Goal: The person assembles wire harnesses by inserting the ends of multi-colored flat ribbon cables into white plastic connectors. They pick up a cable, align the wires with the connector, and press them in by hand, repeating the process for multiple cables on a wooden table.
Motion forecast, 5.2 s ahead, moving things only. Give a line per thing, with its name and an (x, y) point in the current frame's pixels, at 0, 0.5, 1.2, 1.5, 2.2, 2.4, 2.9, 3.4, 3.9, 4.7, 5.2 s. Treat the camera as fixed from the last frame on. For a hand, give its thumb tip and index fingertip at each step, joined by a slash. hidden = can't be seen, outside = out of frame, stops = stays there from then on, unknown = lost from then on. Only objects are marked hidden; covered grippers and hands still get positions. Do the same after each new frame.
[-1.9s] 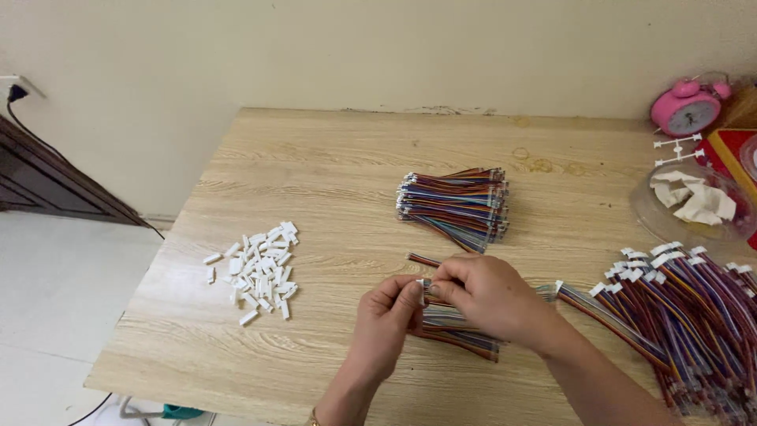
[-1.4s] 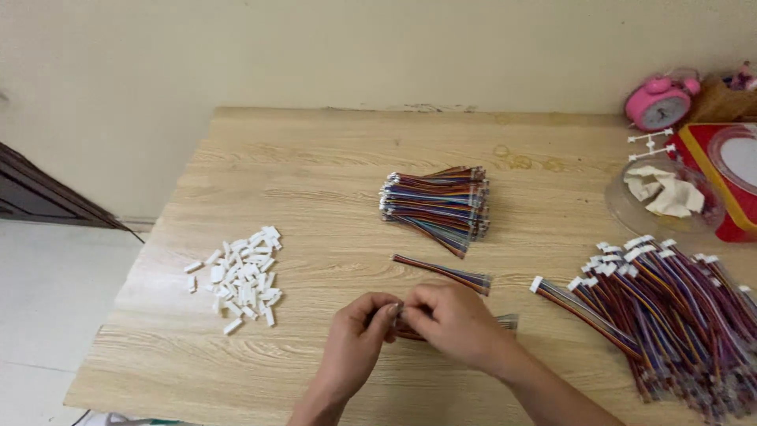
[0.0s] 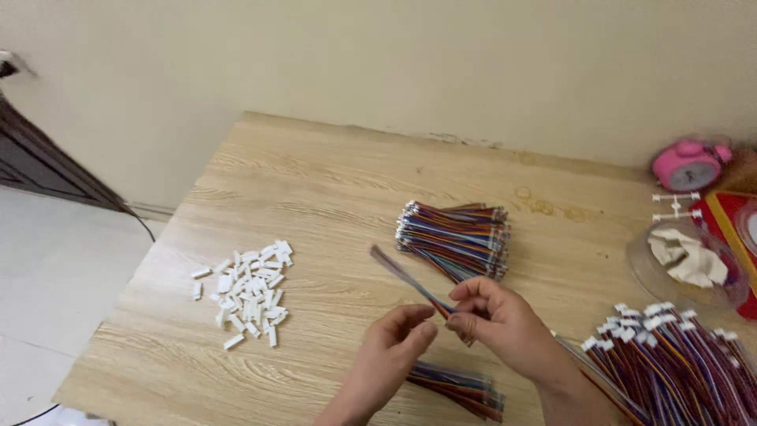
multi-colored ribbon cable: (420, 290) (387, 302) (398, 303) (416, 316) (424, 293) (422, 294) (420, 296) (434, 304) (436, 313) (458, 303) (461, 312)
left hand: (430, 325)/(433, 315) (430, 313)/(436, 318) (411, 296)/(414, 298) (372, 269)/(377, 273) (455, 316)/(459, 320) (451, 315)/(452, 325) (433, 301)/(437, 320) (366, 275)/(378, 273) (408, 291)/(412, 304) (422, 303)/(432, 306) (394, 295)/(421, 303)
right hand: (454, 318)/(453, 301) (445, 314)/(438, 317) (447, 326)/(443, 332) (469, 343)/(463, 351) (474, 319)/(466, 320) (464, 328)/(457, 327) (468, 325)/(459, 330) (485, 321)/(476, 331) (436, 322)/(429, 305) (432, 314)/(427, 317) (432, 317)/(430, 322)

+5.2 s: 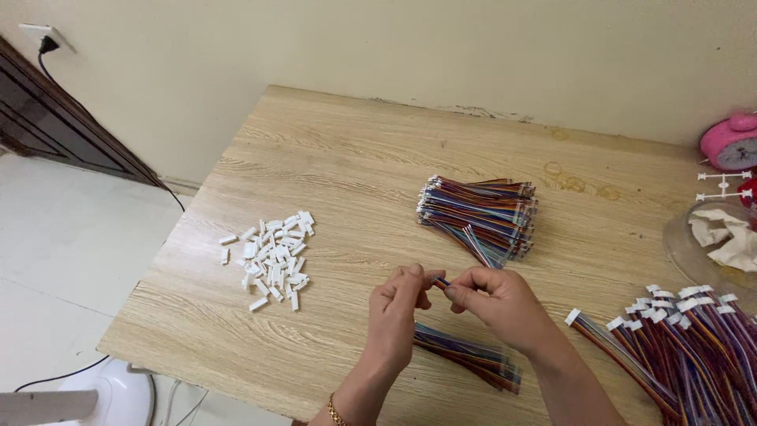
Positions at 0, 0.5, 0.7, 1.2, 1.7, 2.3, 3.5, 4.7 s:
multi-colored ribbon cable: (483, 282) (481, 286) (479, 286) (490, 287) (481, 292) (478, 302) (485, 302) (503, 306)
left hand: (415, 268)/(442, 277) (439, 282)/(445, 286) (436, 282)/(442, 289) (437, 282)/(446, 281) (435, 287)/(445, 288) (402, 292)/(393, 273) (418, 283)/(428, 271) (426, 290)/(439, 279)
right hand: (453, 291)/(451, 296) (449, 295)/(441, 292) (444, 294)/(440, 301) (447, 290)/(448, 295) (449, 295)/(444, 308) (449, 300)/(450, 309) (453, 306)/(457, 317) (456, 313)/(465, 317)

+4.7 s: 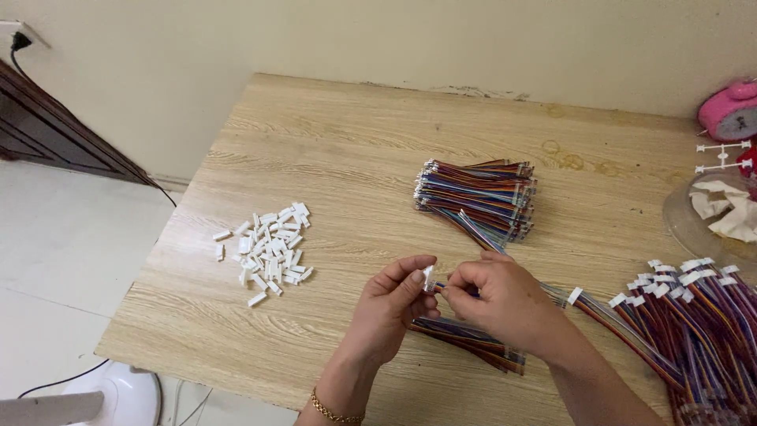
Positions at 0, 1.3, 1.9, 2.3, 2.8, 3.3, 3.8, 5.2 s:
left hand: (419, 273)/(431, 261) (430, 284)/(436, 267) (431, 282)/(436, 266) (430, 283)/(436, 266) (436, 287)/(440, 271) (436, 281)/(442, 272) (429, 278)/(436, 274) (429, 283)/(435, 278)
right hand: (450, 294)/(459, 298) (455, 291)/(460, 304) (456, 292)/(466, 304) (456, 292)/(462, 291) (459, 294)/(463, 299) (456, 290)/(460, 295) (452, 287)/(446, 286) (440, 285)/(447, 293)

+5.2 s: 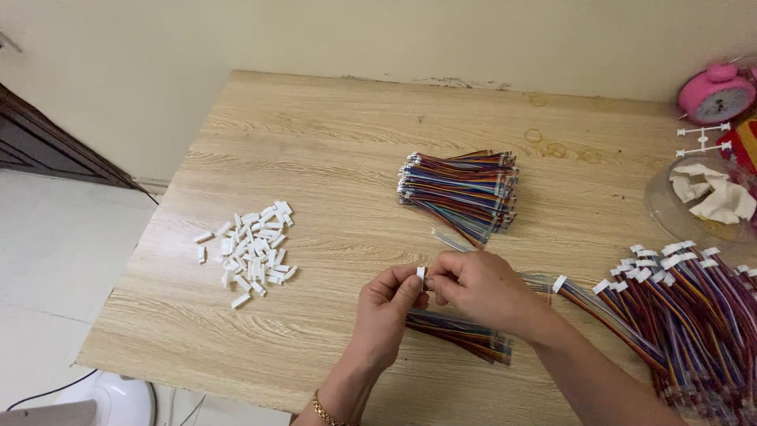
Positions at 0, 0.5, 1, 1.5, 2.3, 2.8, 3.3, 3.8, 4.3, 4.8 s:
multi-colored ribbon cable: (488, 280) (428, 266) (425, 267) (443, 266) (454, 280) (457, 289) (457, 293) (458, 297) (460, 308) (464, 302)
white plastic connector: (421, 275) (367, 258) (365, 258) hidden hidden hidden hidden hidden hidden (417, 307)
left hand: (419, 280)/(426, 275) (363, 262)/(369, 255) (360, 260)/(363, 246) (439, 273)/(432, 260) (406, 260)/(409, 264) (436, 271)/(438, 275) (439, 272)/(440, 275) (434, 271)/(434, 271) (430, 271)/(433, 270) (417, 265)/(435, 271)
right hand: (430, 282)/(437, 289) (478, 265)/(471, 256) (473, 270)/(469, 276) (467, 269)/(465, 272) (503, 284)/(502, 289) (445, 277)/(441, 272) (445, 279)/(444, 275) (447, 281)/(451, 277) (454, 281)/(451, 292) (456, 284)/(456, 292)

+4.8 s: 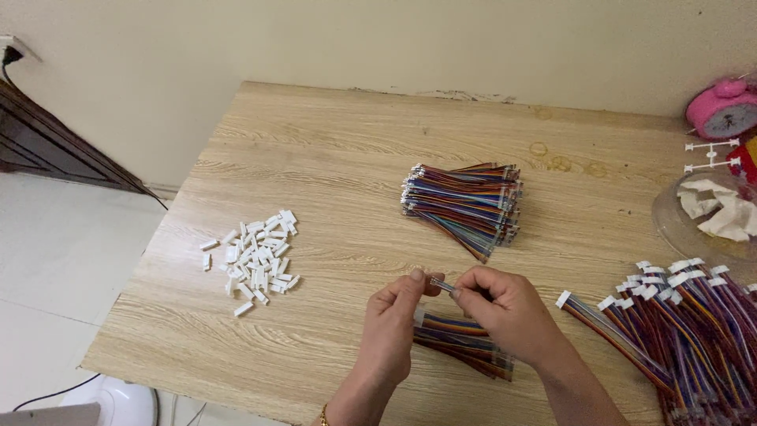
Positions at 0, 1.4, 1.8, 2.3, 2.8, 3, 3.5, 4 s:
white plastic connector: (419, 316) (429, 286) (424, 283) (428, 287) stops
left hand: (420, 275)/(437, 281) (423, 289)/(432, 290) (416, 280)/(426, 286) (418, 285)/(426, 288) (424, 287)/(432, 286) (422, 287)/(430, 290) (426, 291)/(433, 294) (426, 289)/(434, 296)

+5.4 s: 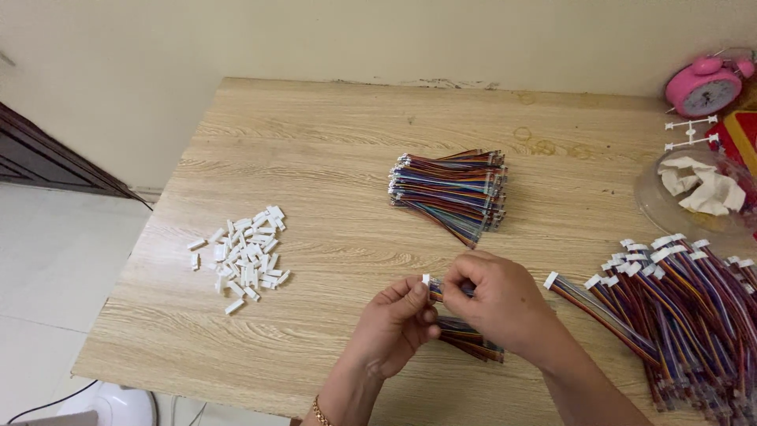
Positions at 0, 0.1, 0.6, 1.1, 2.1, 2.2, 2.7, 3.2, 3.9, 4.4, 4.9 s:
left hand: (419, 283)/(428, 290) (419, 283)/(427, 291) (419, 282)/(428, 289) (422, 281)/(430, 290) (420, 281)/(428, 289) (419, 281)/(427, 289) (420, 282)/(430, 287) (421, 285)/(433, 287) (429, 291)/(438, 285) stops

